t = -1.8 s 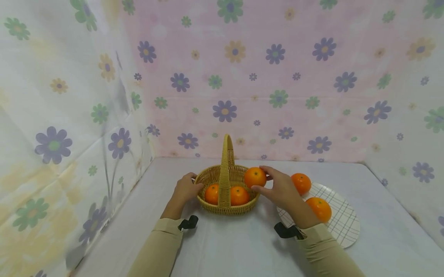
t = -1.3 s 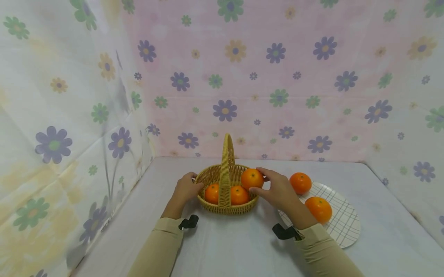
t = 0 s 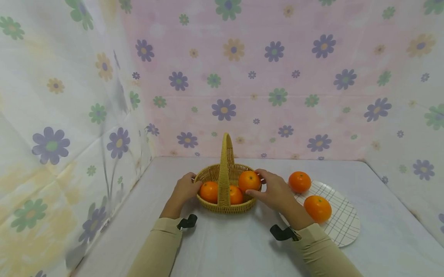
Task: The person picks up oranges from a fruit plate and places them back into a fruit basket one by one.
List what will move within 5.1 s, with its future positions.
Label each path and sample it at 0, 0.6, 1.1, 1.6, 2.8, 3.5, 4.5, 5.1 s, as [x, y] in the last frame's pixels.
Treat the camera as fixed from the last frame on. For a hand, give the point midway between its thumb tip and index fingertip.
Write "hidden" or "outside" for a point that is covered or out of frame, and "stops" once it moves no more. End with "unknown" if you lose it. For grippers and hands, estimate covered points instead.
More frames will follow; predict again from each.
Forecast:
orange: [250, 182] [249, 182] [249, 182] [248, 181] [247, 182] [241, 180] [235, 179] [235, 179]

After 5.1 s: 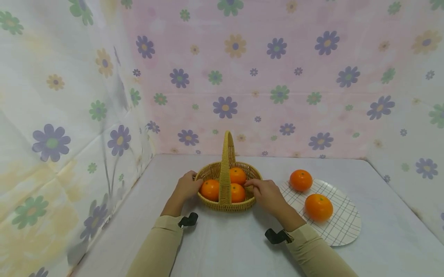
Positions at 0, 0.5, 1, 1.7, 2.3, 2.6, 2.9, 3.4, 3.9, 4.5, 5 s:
right hand: [245, 187] [244, 186] [259, 183] [281, 184] [299, 189] [302, 189] [305, 193] [307, 199] [306, 203] [304, 202] [302, 199]

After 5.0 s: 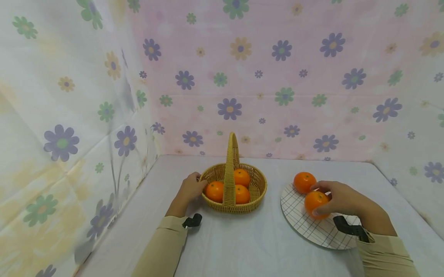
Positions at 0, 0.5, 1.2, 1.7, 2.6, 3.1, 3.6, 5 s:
orange: [318, 205] [313, 200] [304, 191] [297, 182] [285, 176] [275, 178] [265, 180] [255, 181]
right hand: [307, 201] [303, 197] [293, 187] [287, 176] [277, 169] [266, 172] [257, 175] [249, 179]

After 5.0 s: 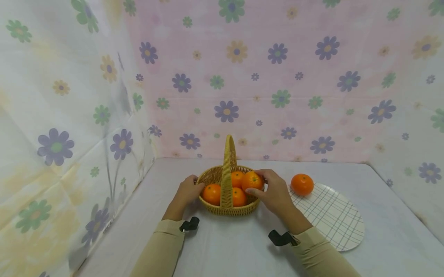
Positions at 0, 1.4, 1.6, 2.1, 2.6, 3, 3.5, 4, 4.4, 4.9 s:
orange: [253, 183] [251, 183] [250, 183] [249, 183] [247, 184] [246, 183] stops

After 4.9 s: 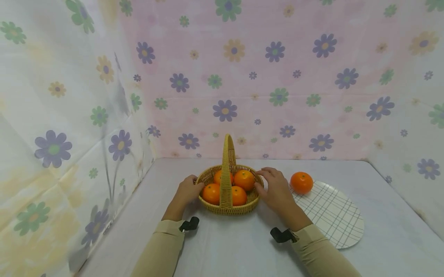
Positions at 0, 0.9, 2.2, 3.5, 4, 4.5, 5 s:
orange: [302, 182] [302, 182] [302, 182] [297, 179] [292, 172] [286, 168] [279, 166]
right hand: [251, 179] [278, 168] [292, 171] [292, 176] [288, 169] [280, 164] [273, 163]

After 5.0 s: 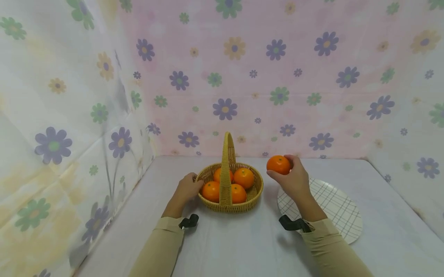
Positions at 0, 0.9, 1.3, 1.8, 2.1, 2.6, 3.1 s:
orange: [278, 166] [263, 171] [257, 175] [253, 179] stops
right hand: [273, 163] [258, 168] [251, 173] [248, 177] [246, 178] stops

